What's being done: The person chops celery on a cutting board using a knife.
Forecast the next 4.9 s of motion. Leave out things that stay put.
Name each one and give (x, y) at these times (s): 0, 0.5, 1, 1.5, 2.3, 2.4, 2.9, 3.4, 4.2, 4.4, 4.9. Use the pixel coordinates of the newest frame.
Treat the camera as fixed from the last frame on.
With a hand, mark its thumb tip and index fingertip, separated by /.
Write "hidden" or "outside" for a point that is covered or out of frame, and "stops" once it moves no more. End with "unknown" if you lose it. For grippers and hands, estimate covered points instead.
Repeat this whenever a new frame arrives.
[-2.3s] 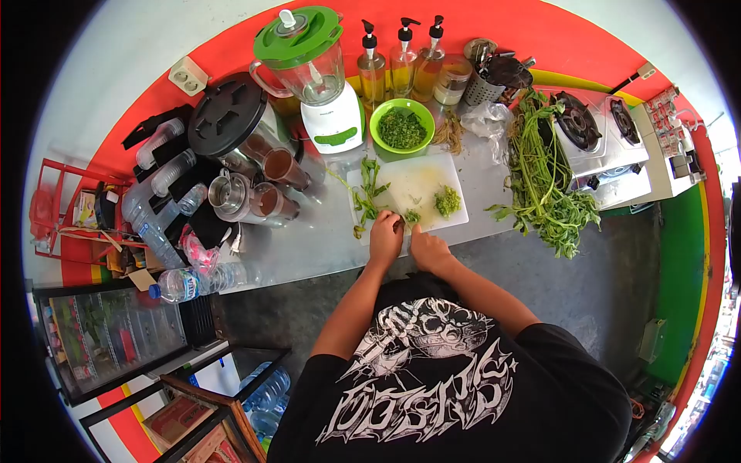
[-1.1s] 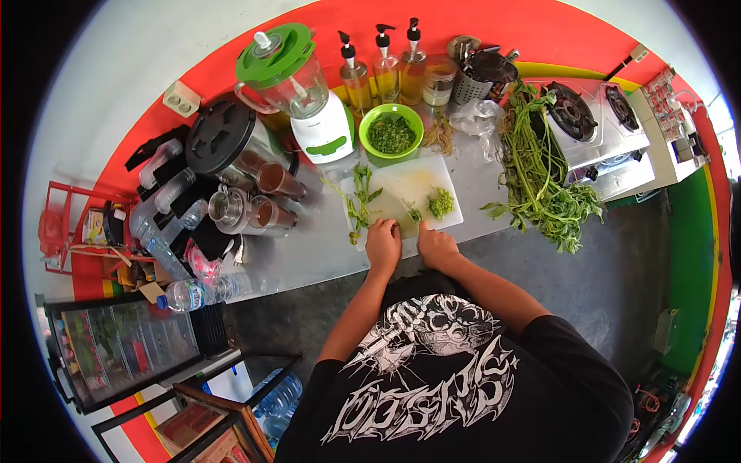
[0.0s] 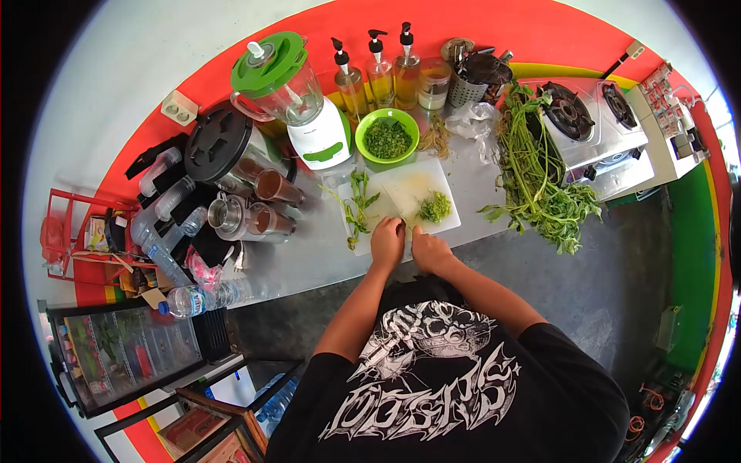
left hand: (401, 226)/(400, 223) (401, 226)/(399, 226) (401, 229)/(399, 226) (398, 230)/(396, 225) (396, 232)/(396, 229) (395, 232)/(395, 229) (395, 233)/(393, 230) (390, 243)/(396, 232) (389, 256)/(393, 237) (388, 259)/(392, 238) (389, 252)/(392, 239)
right hand: (420, 248)/(422, 239) (417, 251)/(420, 243) (419, 253)/(420, 242) (416, 251)/(417, 240) (411, 250)/(415, 241) (413, 252)/(417, 243) (414, 252)/(415, 241) (411, 254)/(414, 245) (406, 248)/(412, 241) (406, 248)/(414, 240) (404, 254)/(413, 246)

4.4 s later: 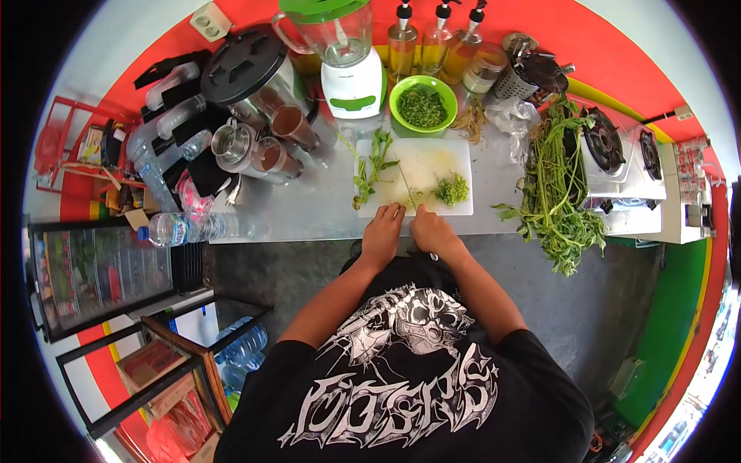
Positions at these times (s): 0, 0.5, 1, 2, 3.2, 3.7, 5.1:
left hand: (393, 229)/(402, 209) (395, 222)/(402, 209) (395, 207)/(401, 205) stops

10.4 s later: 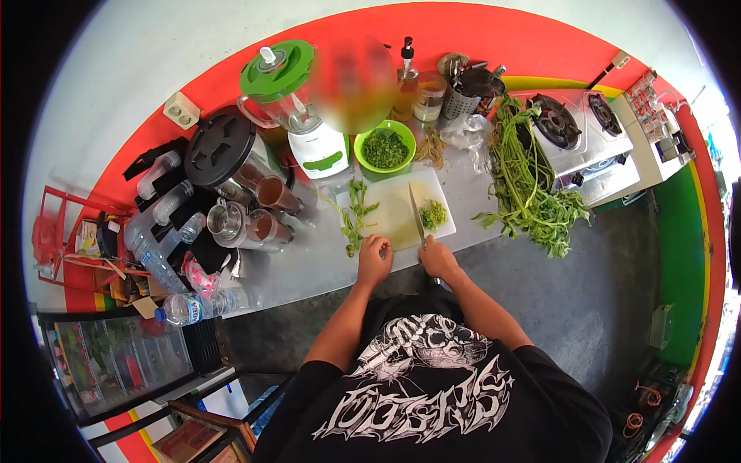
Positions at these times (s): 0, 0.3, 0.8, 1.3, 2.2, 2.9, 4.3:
kitchen knife: (418, 219) (416, 220) (419, 213) (418, 208) (437, 193) (411, 215) (409, 212)
leafy celery sprig: (364, 213) (364, 213) (364, 213) (357, 216) (417, 219) (374, 227) (394, 245)
left hand: (388, 248)/(387, 246) (382, 242)/(379, 240) (353, 240)/(345, 240) (343, 232)/(343, 232) (410, 230)/(406, 230) (375, 239)/(374, 238) (385, 249)/(390, 249)
right hand: (420, 249)/(430, 245) (420, 248)/(430, 243) (422, 242)/(429, 238) (417, 237)/(423, 233) (426, 221)/(424, 223) (415, 239)/(417, 238) (406, 240)/(410, 238)

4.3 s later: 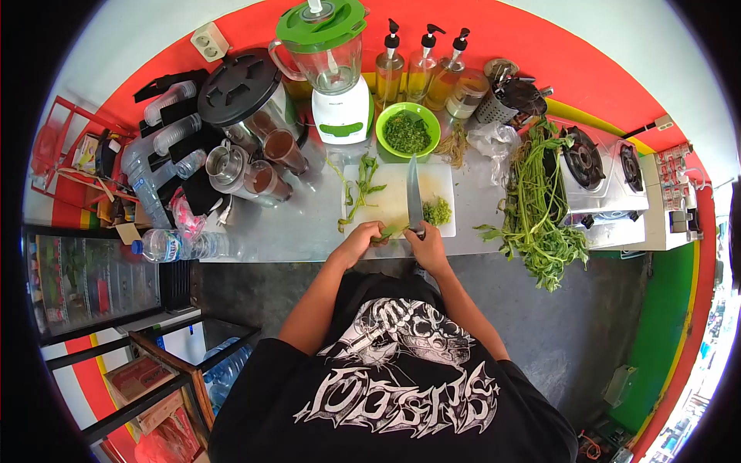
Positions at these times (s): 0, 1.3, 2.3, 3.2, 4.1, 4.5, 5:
kitchen knife: (415, 204) (409, 207) (397, 207) (410, 204) (407, 224) (415, 221) (413, 223)
leafy celery sprig: (390, 233) (379, 225) (370, 220) (400, 222) (391, 225) (403, 224) (401, 225)
left hand: (380, 234)/(386, 235) (388, 230)/(386, 225) (370, 229)/(375, 227) (393, 223)/(374, 221) (391, 226)/(378, 218) (391, 228)/(401, 223) (392, 226)/(400, 224)
right hand: (404, 231)/(408, 230) (407, 233)/(410, 231) (402, 229)/(404, 222) (412, 232)/(418, 217) (406, 253)/(413, 260) (411, 252)/(421, 252) (411, 256)/(422, 255)

